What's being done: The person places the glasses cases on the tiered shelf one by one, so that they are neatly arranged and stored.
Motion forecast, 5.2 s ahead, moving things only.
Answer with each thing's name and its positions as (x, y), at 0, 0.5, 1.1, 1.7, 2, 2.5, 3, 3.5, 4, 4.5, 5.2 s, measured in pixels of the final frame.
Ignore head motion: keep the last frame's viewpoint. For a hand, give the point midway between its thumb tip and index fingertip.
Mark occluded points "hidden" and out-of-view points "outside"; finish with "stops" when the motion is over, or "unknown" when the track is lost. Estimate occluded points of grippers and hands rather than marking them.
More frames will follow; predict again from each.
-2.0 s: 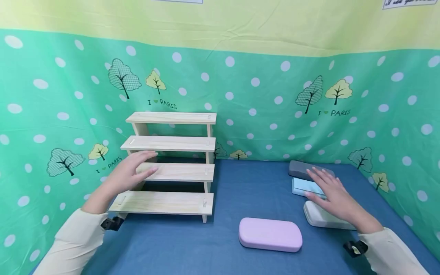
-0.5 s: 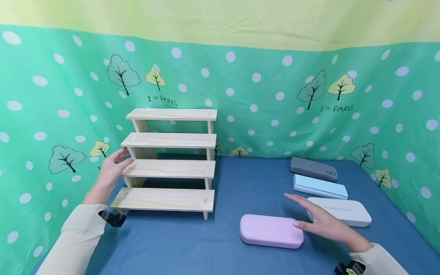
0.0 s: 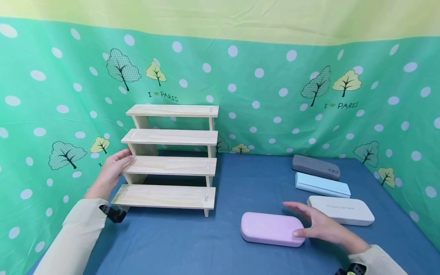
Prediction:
wooden tiered shelf: (171, 155) (171, 155) (176, 156) (190, 156) (197, 156) (200, 155) (201, 156) (218, 157) (231, 157) (234, 157) (234, 157)
pink glasses case: (272, 228) (273, 227) (273, 227) (272, 231) (271, 230) (271, 230) (272, 214) (273, 196) (272, 183) (273, 165) (267, 141)
left hand: (128, 151) (130, 152) (135, 153) (148, 154) (154, 154) (157, 154) (159, 155) (176, 155) (188, 153) stops
right hand: (287, 218) (286, 227) (285, 230) (284, 231) (284, 230) (285, 228) (286, 213) (287, 196) (287, 182) (287, 166) (281, 140)

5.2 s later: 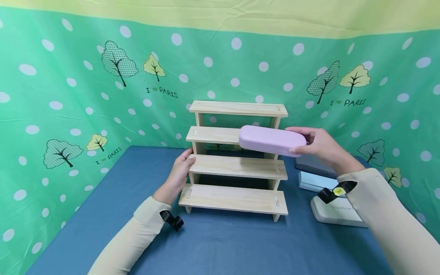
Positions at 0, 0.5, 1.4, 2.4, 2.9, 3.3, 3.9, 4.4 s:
pink glasses case: (272, 141) (264, 125) (251, 106) (242, 103) stops
right hand: (286, 140) (278, 124) (263, 104) (254, 100) (255, 98) (257, 95) (281, 106) (303, 149)

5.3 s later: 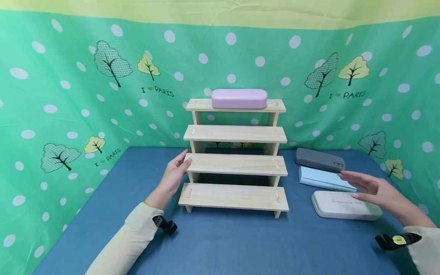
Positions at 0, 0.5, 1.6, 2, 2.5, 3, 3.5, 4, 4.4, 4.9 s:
white glasses case: (346, 205) (346, 205) (345, 203) (345, 204) (346, 203) (344, 199) (339, 185) (327, 172) (310, 162) (289, 142)
right hand: (345, 184) (366, 191) (362, 203) (360, 203) (361, 204) (359, 197) (353, 185) (343, 172) (326, 161) (303, 141)

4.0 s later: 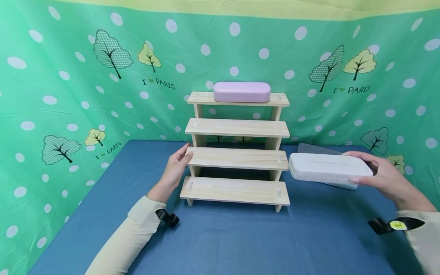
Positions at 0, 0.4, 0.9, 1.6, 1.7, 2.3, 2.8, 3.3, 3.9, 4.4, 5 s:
white glasses case: (330, 168) (314, 158) (293, 138) (261, 122) (258, 123) (244, 121) (234, 120) stops
right hand: (345, 168) (329, 157) (307, 137) (273, 121) (271, 120) (256, 118) (247, 118) (248, 118) (254, 117) (273, 121) (295, 140)

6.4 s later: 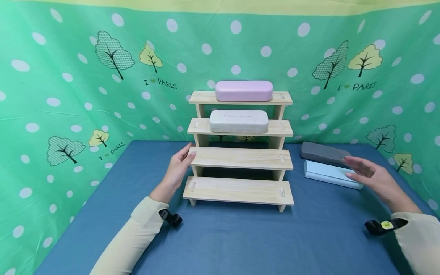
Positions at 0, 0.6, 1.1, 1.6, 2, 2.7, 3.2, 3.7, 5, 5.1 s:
light blue glasses case: (333, 174) (333, 174) (333, 174) (333, 174) (334, 174) (335, 176) (334, 173) (334, 169) (328, 154) (324, 153)
right hand: (345, 166) (352, 166) (353, 167) (350, 170) (344, 174) (344, 178) (345, 178) (348, 172) (348, 159) (344, 159)

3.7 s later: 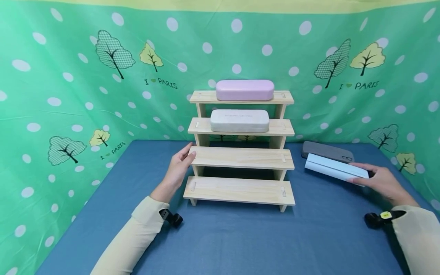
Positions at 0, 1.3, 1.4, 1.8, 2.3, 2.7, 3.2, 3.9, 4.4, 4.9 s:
light blue glasses case: (336, 170) (335, 157) (331, 156) (310, 157) (278, 156) (261, 155) (246, 153) (235, 154) stops
right hand: (350, 171) (350, 159) (345, 159) (323, 158) (291, 156) (274, 154) (258, 151) (247, 152) (249, 153) (251, 154)

